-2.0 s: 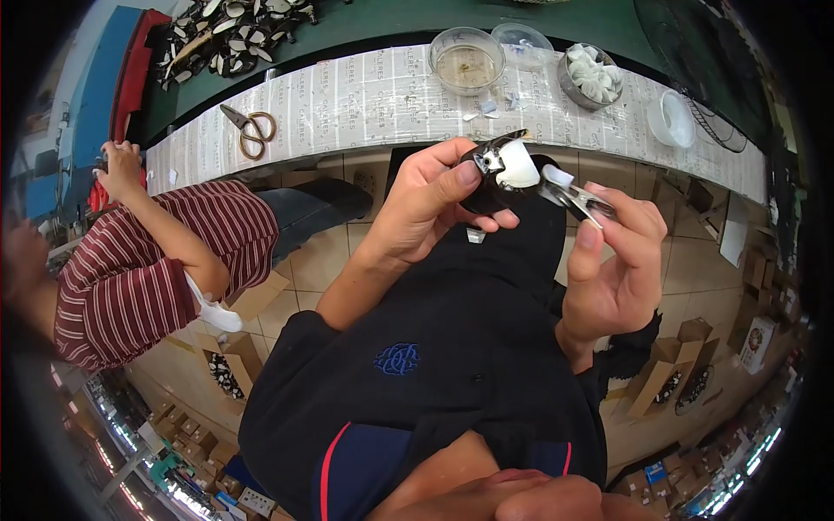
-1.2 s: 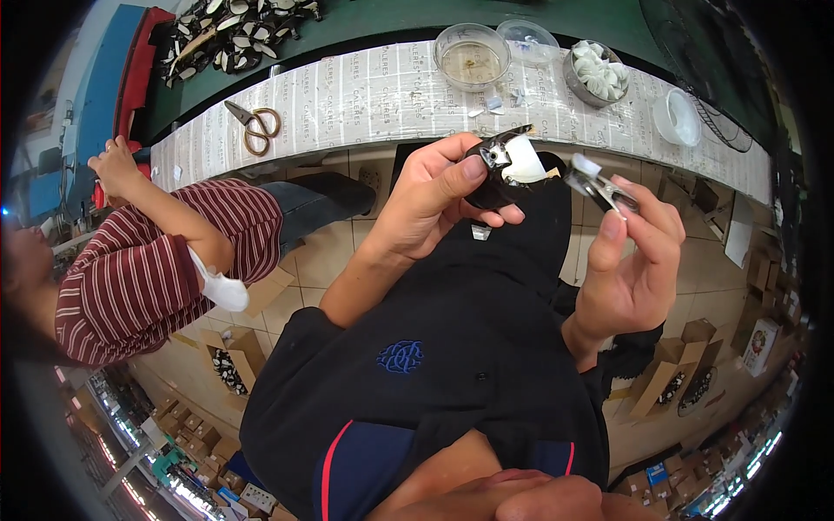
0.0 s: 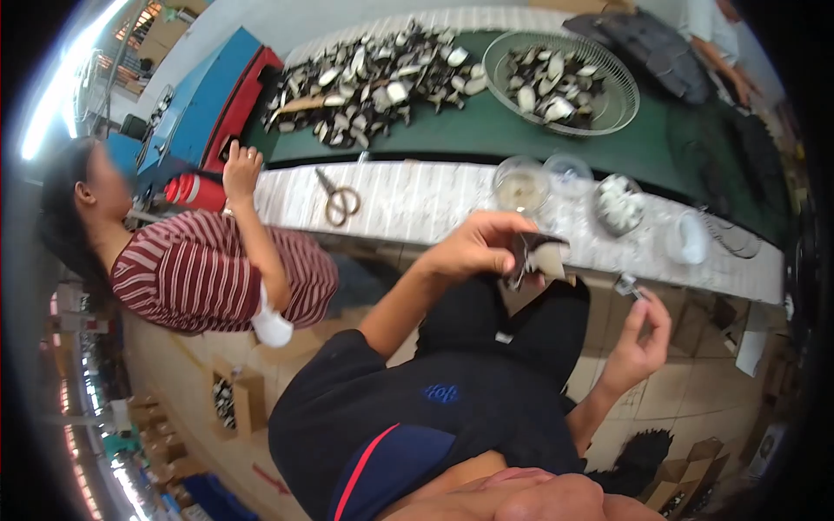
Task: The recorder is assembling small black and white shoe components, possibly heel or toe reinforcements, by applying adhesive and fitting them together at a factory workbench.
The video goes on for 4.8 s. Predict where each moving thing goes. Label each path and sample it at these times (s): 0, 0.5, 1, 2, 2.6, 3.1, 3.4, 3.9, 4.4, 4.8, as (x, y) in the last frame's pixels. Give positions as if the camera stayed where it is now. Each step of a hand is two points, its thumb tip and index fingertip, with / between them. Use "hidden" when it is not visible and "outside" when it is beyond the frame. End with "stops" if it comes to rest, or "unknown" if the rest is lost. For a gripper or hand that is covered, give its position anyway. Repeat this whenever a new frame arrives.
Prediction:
metal clip with white pad: (631, 288) (641, 312) (643, 320) (706, 313) (716, 369) (649, 378) (717, 283) (739, 315) (698, 375) (675, 400)
black and white shoe heel: (538, 259) hidden hidden (648, 208) (629, 365) (606, 384) (613, 365) (529, 56) hidden hidden
left hand: (513, 263)/(537, 242) (462, 97)/(458, 84) (561, 105)/(552, 93) (620, 184)/(643, 172) (596, 367)/(622, 353) (573, 387)/(598, 367) (577, 371)/(597, 351) (536, 58)/(513, 33) (393, 108)/(387, 91) (390, 93)/(384, 91)
right hand: (640, 304)/(643, 302) (650, 323)/(650, 321) (651, 331)/(652, 330) (723, 344)/(716, 334) (739, 388)/(751, 353) (654, 397)/(679, 366) (739, 291)/(747, 283) (750, 324)/(750, 320) (663, 418)/(659, 418) (685, 390)/(681, 388)

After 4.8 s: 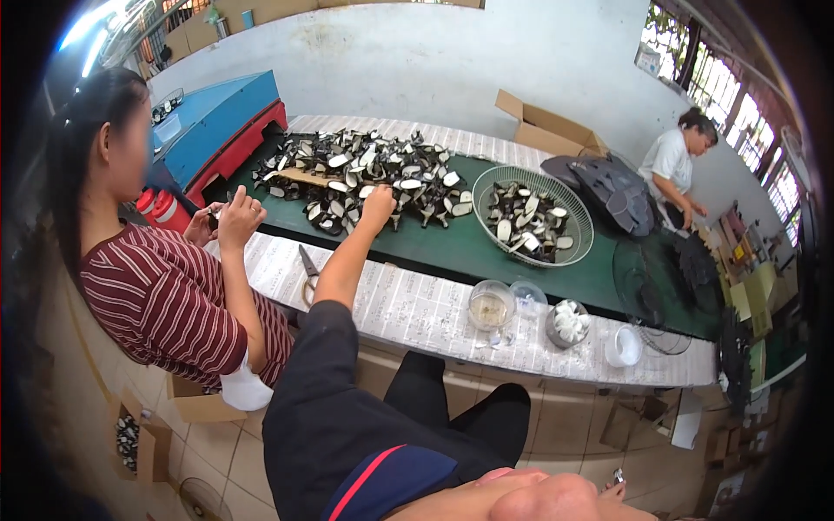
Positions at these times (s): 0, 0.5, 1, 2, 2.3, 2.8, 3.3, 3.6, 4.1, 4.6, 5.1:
metal clip with white pad: (618, 478) (597, 403) (523, 369) (523, 395) (514, 401) (525, 397) (505, 387) (502, 381) (506, 378) (519, 376) (522, 375)
black and white shoe heel: hidden (385, 265) (448, 365) (503, 394) (499, 399) (492, 397) (484, 387) stops
left hand: (393, 199)/(389, 196) (375, 255)/(381, 255) (449, 378)/(461, 361) (498, 404)/(499, 386) (492, 409)/(496, 389) (485, 403)/(489, 387) (478, 396)/(486, 381) (476, 397)/(483, 382) (476, 395)/(485, 383) (477, 391)/(485, 381) (477, 388)/(485, 382)
right hand: (627, 468)/(622, 468) (621, 390)/(613, 393) (541, 370)/(533, 368) (525, 405)/(533, 398) (517, 410)/(527, 403) (538, 404)/(539, 399) (507, 399)/(510, 391) (505, 395)/(509, 385) (504, 396)/(511, 384) (516, 392)/(525, 382) (519, 389)/(527, 380)

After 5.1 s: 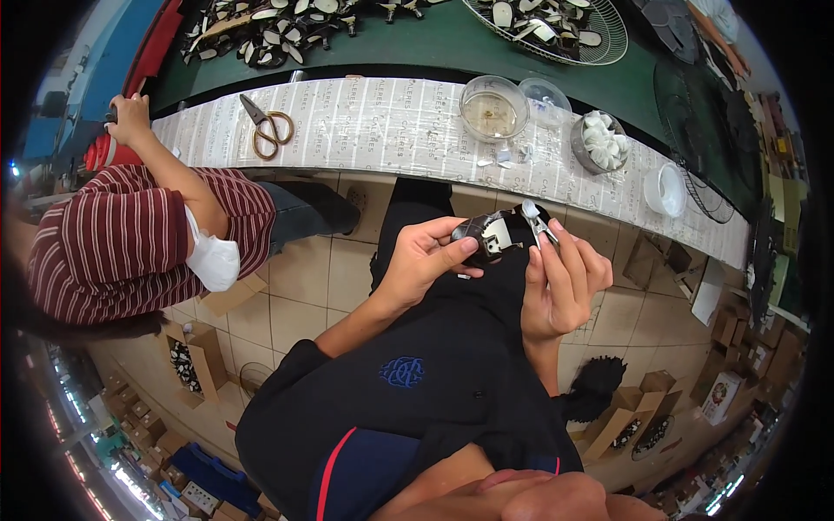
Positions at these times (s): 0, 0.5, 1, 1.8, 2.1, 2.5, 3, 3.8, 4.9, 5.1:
metal clip with white pad: (538, 225) (527, 229) (573, 232) (564, 249) (578, 283) (561, 269) (556, 262) (557, 263) (562, 253) (571, 252)
black and white shoe heel: (487, 237) (487, 237) (495, 235) (501, 212) (521, 242) (522, 242) (521, 238) (521, 237) (523, 230) (523, 229)
left hand: (471, 241)/(484, 227) (474, 242)/(485, 226) (480, 240)/(490, 225) (492, 229)/(496, 198) (507, 264)/(511, 238) (513, 259)/(513, 243) (514, 255)/(511, 237) (515, 255)/(512, 237) (516, 242)/(511, 236) (515, 241)/(509, 235)
right hand: (534, 248)/(545, 235) (525, 252)/(537, 239) (570, 251)/(579, 242) (579, 261)/(576, 255) (582, 301)/(593, 304) (560, 285)/(577, 289) (551, 277)/(568, 282) (553, 278)/(568, 283) (557, 270)/(575, 275) (564, 267)/(580, 272)

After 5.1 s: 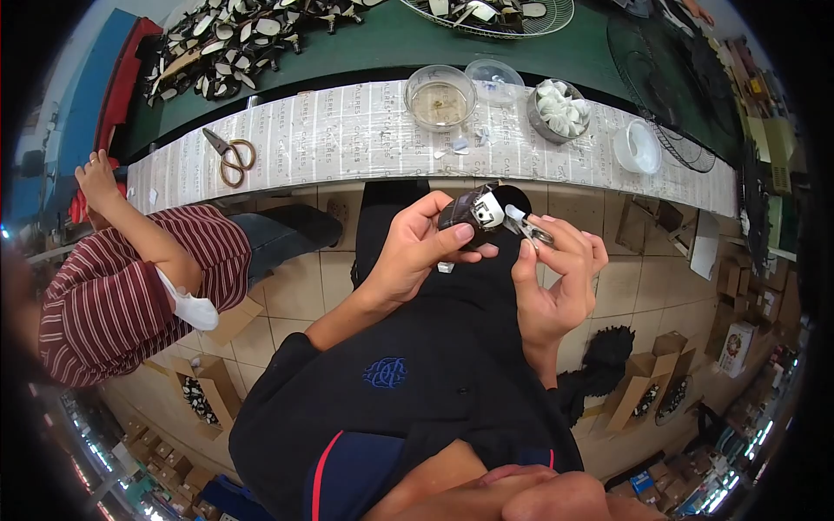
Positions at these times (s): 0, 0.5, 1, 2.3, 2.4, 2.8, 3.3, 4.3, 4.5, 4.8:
metal clip with white pad: (526, 227) (529, 224) (525, 233) (520, 227) (515, 228) (504, 236) (565, 221) (583, 242) (558, 227) (558, 224)
right hand: (523, 243)/(539, 245) (524, 240)/(539, 244) (527, 246)/(542, 249) (519, 241)/(532, 244) (514, 243)/(527, 244) (499, 250)/(515, 250) (564, 236)/(572, 240) (591, 252)/(591, 255) (566, 232)/(568, 237) (568, 228)/(567, 231)

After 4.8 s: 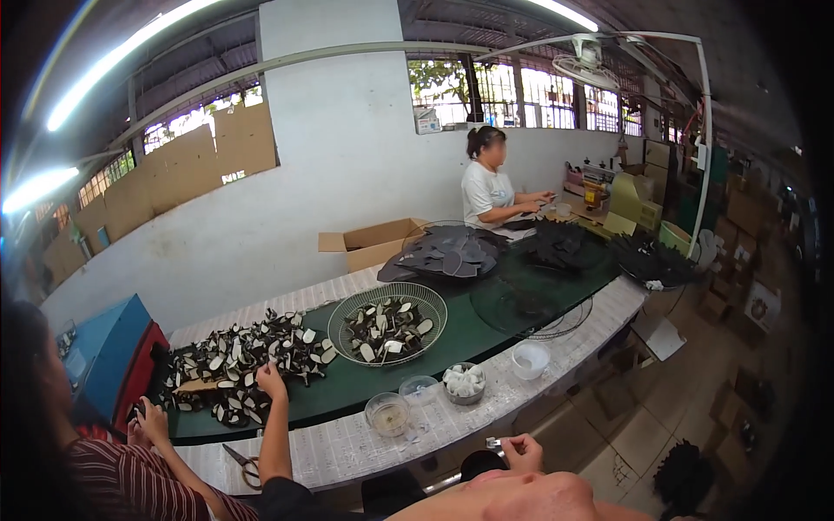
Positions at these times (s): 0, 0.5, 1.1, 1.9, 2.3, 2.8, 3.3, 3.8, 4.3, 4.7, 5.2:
metal clip with white pad: (496, 444) (488, 462) (469, 481) (450, 434) (454, 440) (445, 435) (446, 439) (437, 449) (457, 437) (451, 438) (440, 442)
black and white shoe heel: (271, 363) (346, 442) (433, 467) (438, 435) (435, 441) (428, 446) stops
left hand: (270, 361)/(267, 366) (332, 444)/(341, 436) (426, 482)/(421, 453) (435, 446)/(430, 436) (432, 449)/(428, 441) (426, 455)/(423, 449) (416, 453)/(420, 446) (419, 457)/(419, 446) (424, 458)/(420, 453) stops
right hand: (503, 442)/(506, 444) (500, 458)/(496, 460) (476, 489)/(483, 482) (455, 443)/(460, 435) (465, 436)/(465, 434) (451, 443)/(452, 436) (454, 442)/(456, 435) (443, 455)/(445, 446) (465, 438)/(473, 433) (459, 444)/(467, 440) (447, 449)/(454, 442)

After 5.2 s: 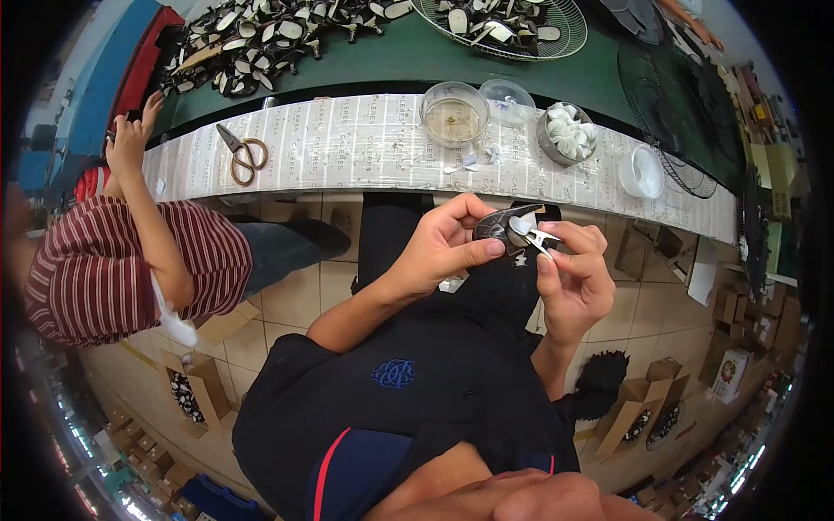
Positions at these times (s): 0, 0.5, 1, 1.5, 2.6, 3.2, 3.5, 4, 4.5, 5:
metal clip with white pad: (534, 236) (546, 224) (573, 235) (529, 244) (571, 236) (534, 250) (547, 248) (542, 245) (547, 245) (556, 241)
left hand: (496, 246)/(492, 226) (499, 246)/(497, 226) (497, 246)/(491, 231) (492, 250)/(486, 233) (491, 250)/(487, 234) (487, 226)/(482, 230) stops
right hand: (535, 254)/(554, 255) (543, 244)/(561, 246) (569, 252)/(587, 256) (528, 262)/(547, 262) (562, 252)/(579, 256) (530, 266)/(549, 268) (543, 262)/(560, 267) (536, 262)/(554, 265) (545, 260)/(563, 263) (560, 256)/(572, 261)

